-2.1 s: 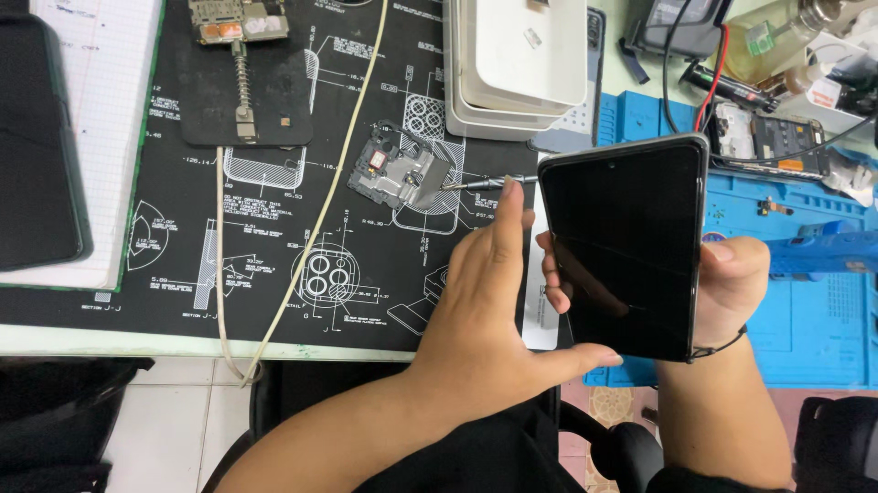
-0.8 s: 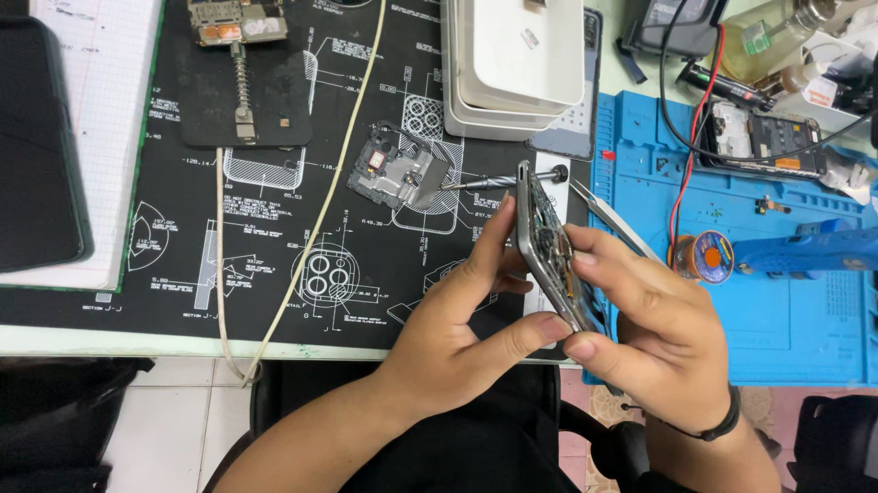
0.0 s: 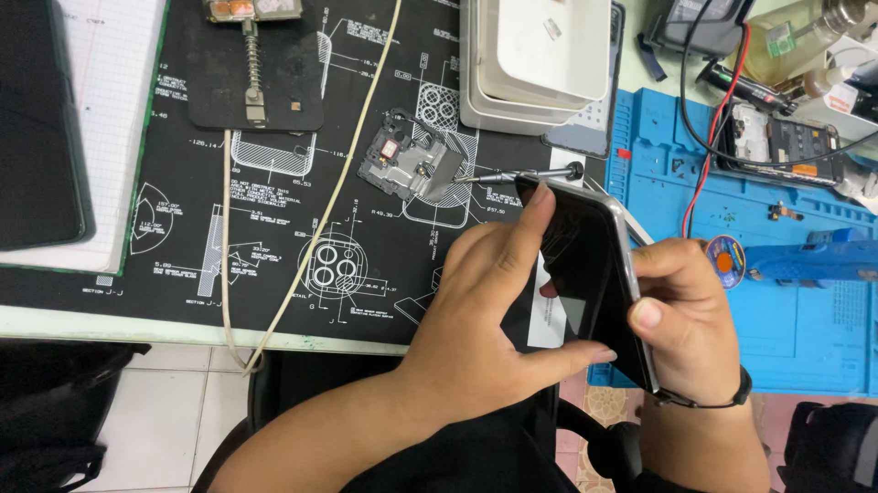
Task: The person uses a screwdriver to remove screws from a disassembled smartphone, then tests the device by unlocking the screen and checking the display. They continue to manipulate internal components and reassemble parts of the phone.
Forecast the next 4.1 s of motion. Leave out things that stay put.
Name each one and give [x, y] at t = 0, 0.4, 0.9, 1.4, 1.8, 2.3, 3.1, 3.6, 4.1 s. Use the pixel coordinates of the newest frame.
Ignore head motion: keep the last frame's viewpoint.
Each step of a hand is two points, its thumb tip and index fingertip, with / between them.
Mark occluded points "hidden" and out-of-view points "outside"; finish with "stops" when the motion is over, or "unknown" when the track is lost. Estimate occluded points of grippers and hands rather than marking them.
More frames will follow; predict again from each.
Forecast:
smartphone with open back: [590, 274] [618, 271] [617, 282] [631, 277] [553, 254] [552, 283] stops
left hand: [601, 359]/[534, 196] [606, 360]/[508, 194] [588, 292]/[537, 182] [566, 284]/[531, 197] [508, 270]/[575, 266] [492, 282]/[564, 301] [500, 310]/[544, 300] [496, 313]/[537, 305] [506, 317]/[538, 313]
right hand: [647, 309]/[623, 282] [702, 299]/[627, 220] [710, 294]/[630, 233] [702, 314]/[625, 225] [565, 307]/[620, 232] [582, 291]/[600, 273] [582, 291]/[606, 276] [573, 300]/[609, 265] [577, 297]/[617, 268]

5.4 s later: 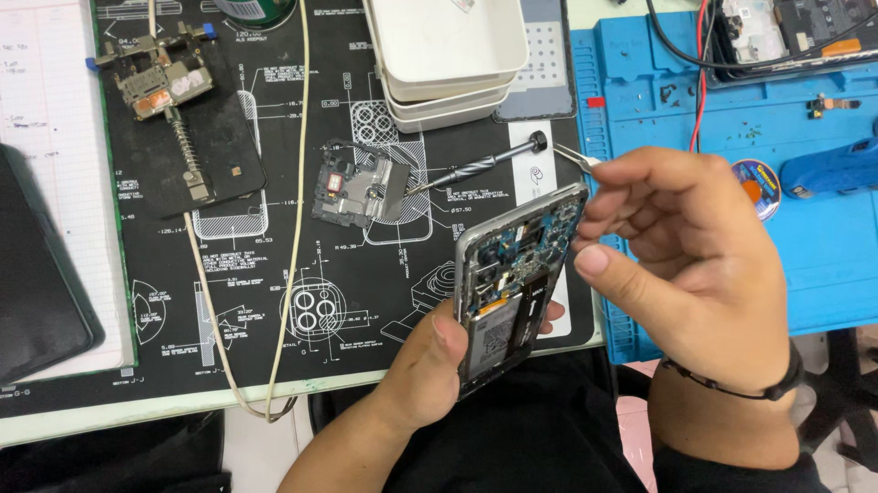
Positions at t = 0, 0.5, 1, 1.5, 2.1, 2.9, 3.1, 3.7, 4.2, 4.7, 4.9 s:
smartphone with open back: [514, 288] [518, 303] [517, 301] [516, 300] [514, 298] [591, 262] [595, 265] [581, 263] [579, 264] [591, 261] [591, 261]
left hand: [435, 321]/[536, 283] [427, 331]/[536, 310] [428, 328]/[535, 306] [433, 327]/[530, 306] [426, 324]/[532, 304] [574, 348]/[540, 216] [580, 332]/[509, 210] [566, 336]/[504, 217] [578, 330]/[492, 218] [538, 302]/[505, 217] [539, 323]/[501, 225]
right hand: [586, 261]/[609, 189] [545, 311]/[526, 252] [543, 306]/[529, 253] [544, 298]/[531, 249] [529, 297]/[522, 230] [602, 371]/[629, 231] [652, 333]/[649, 195] [649, 312]/[622, 193] [647, 304]/[603, 207] [665, 279]/[602, 206] [678, 266]/[617, 196]

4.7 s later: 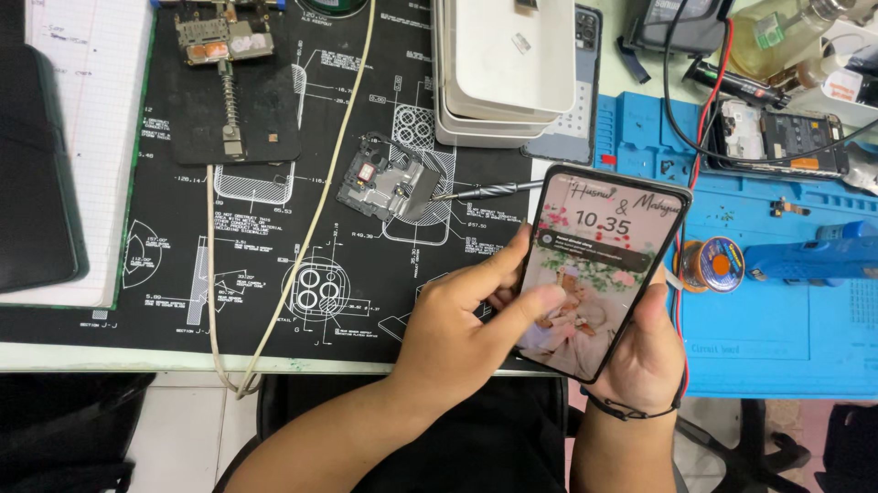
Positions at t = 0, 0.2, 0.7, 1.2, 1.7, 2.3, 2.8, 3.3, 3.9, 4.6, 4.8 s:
smartphone with open back: [599, 274] [600, 274] [573, 276] [500, 294] [524, 292] [526, 294] [534, 298] [544, 297] [546, 298] [573, 276] [578, 267]
left hand: [555, 299]/[528, 227] [553, 317]/[532, 230] [587, 390]/[513, 210] [513, 367]/[538, 328] [523, 376]/[547, 321] [522, 377]/[546, 324] [537, 384]/[567, 285] [544, 391]/[561, 256] [541, 391]/[564, 263] [591, 399]/[529, 215] [592, 387]/[526, 208]
right hand: [660, 295]/[610, 234] [667, 289]/[621, 229] [624, 319]/[602, 258] [547, 298]/[562, 273] [550, 300]/[564, 288] [549, 312]/[566, 300] [543, 323]/[561, 307] [545, 327]/[569, 308] [547, 325]/[571, 299] [594, 344]/[603, 299] [595, 332]/[591, 298]

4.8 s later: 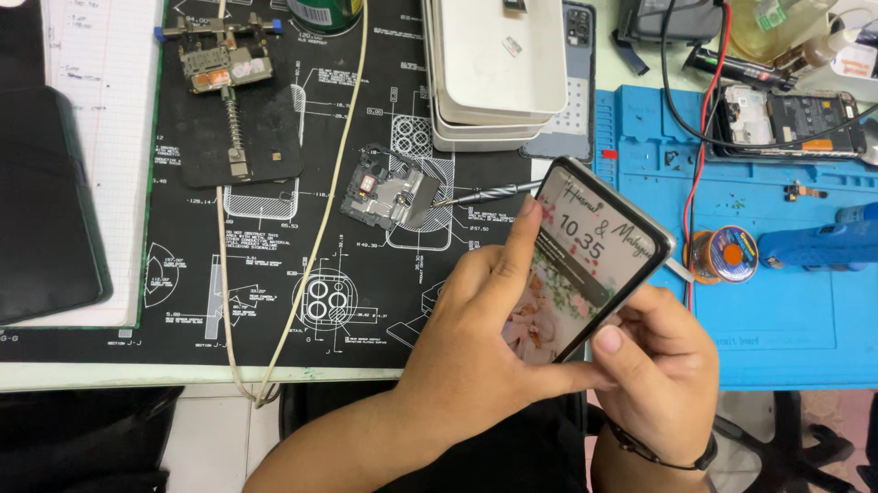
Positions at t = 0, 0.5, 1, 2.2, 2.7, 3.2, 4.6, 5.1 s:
smartphone with open back: [583, 264] [566, 250] [559, 255] [562, 268] [559, 264] [559, 265] [539, 270] [506, 283]
left hand: [602, 386]/[523, 208] [589, 360]/[490, 205] [564, 350]/[492, 204] [563, 341]/[493, 207] [571, 350]/[484, 205] [572, 350]/[485, 208] [566, 367]/[471, 206] [520, 391]/[490, 226]
right hand: [606, 329]/[601, 294] [613, 297]/[591, 256] [608, 292]/[586, 256] [611, 312]/[586, 280] [604, 317]/[585, 279] [604, 316]/[586, 277] [583, 322]/[569, 287] [541, 369]/[543, 292]

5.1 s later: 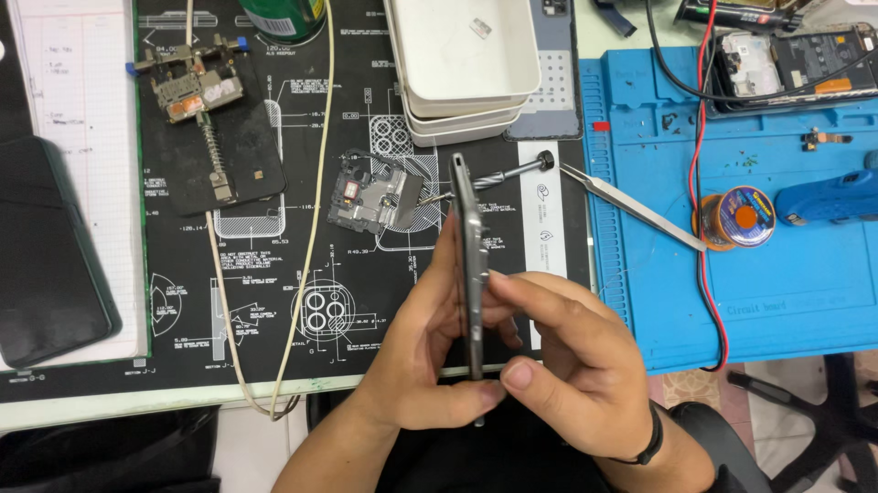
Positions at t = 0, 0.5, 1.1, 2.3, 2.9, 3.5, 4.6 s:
smartphone with open back: [471, 281] [468, 282] [478, 278] [460, 255] [449, 265] stops
left hand: [488, 392]/[457, 222] [484, 370]/[523, 314] [381, 289]/[351, 206] [413, 273]/[399, 205] [424, 316]/[391, 203] [425, 323]/[385, 203] [398, 285]/[388, 207]
right hand: [511, 367]/[507, 287] [496, 360]/[492, 231] [494, 336]/[476, 212] [474, 297]/[449, 230] [456, 263]/[444, 232] [427, 254]/[437, 217] [454, 284]/[428, 225]

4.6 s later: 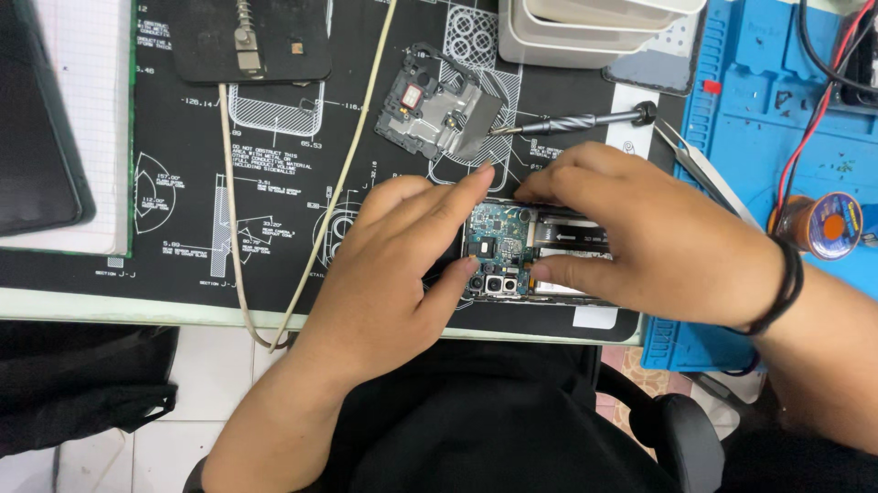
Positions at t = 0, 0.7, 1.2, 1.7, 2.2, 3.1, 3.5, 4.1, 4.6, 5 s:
smartphone with open back: [549, 255] [547, 267] [544, 274] [865, 275] [865, 303] [731, 272] [696, 285] [648, 289] [649, 306] [645, 302]
left hand: [468, 268]/[485, 166] [454, 270]/[461, 157] [463, 264]/[433, 157] [485, 281]/[457, 185] [483, 285]/[459, 196] [486, 290]/[466, 199] [494, 290]/[469, 197] [640, 395]/[563, 166] [624, 311]/[572, 156] [625, 364]/[570, 172]
right hand: [538, 281]/[519, 197] [530, 327]/[505, 255] [539, 332]/[532, 214] outside/[795, 180] outside/[820, 198] [876, 283]/[743, 180] [831, 308]/[689, 214] [771, 311]/[637, 219] [770, 321]/[614, 237] [753, 313]/[624, 228]

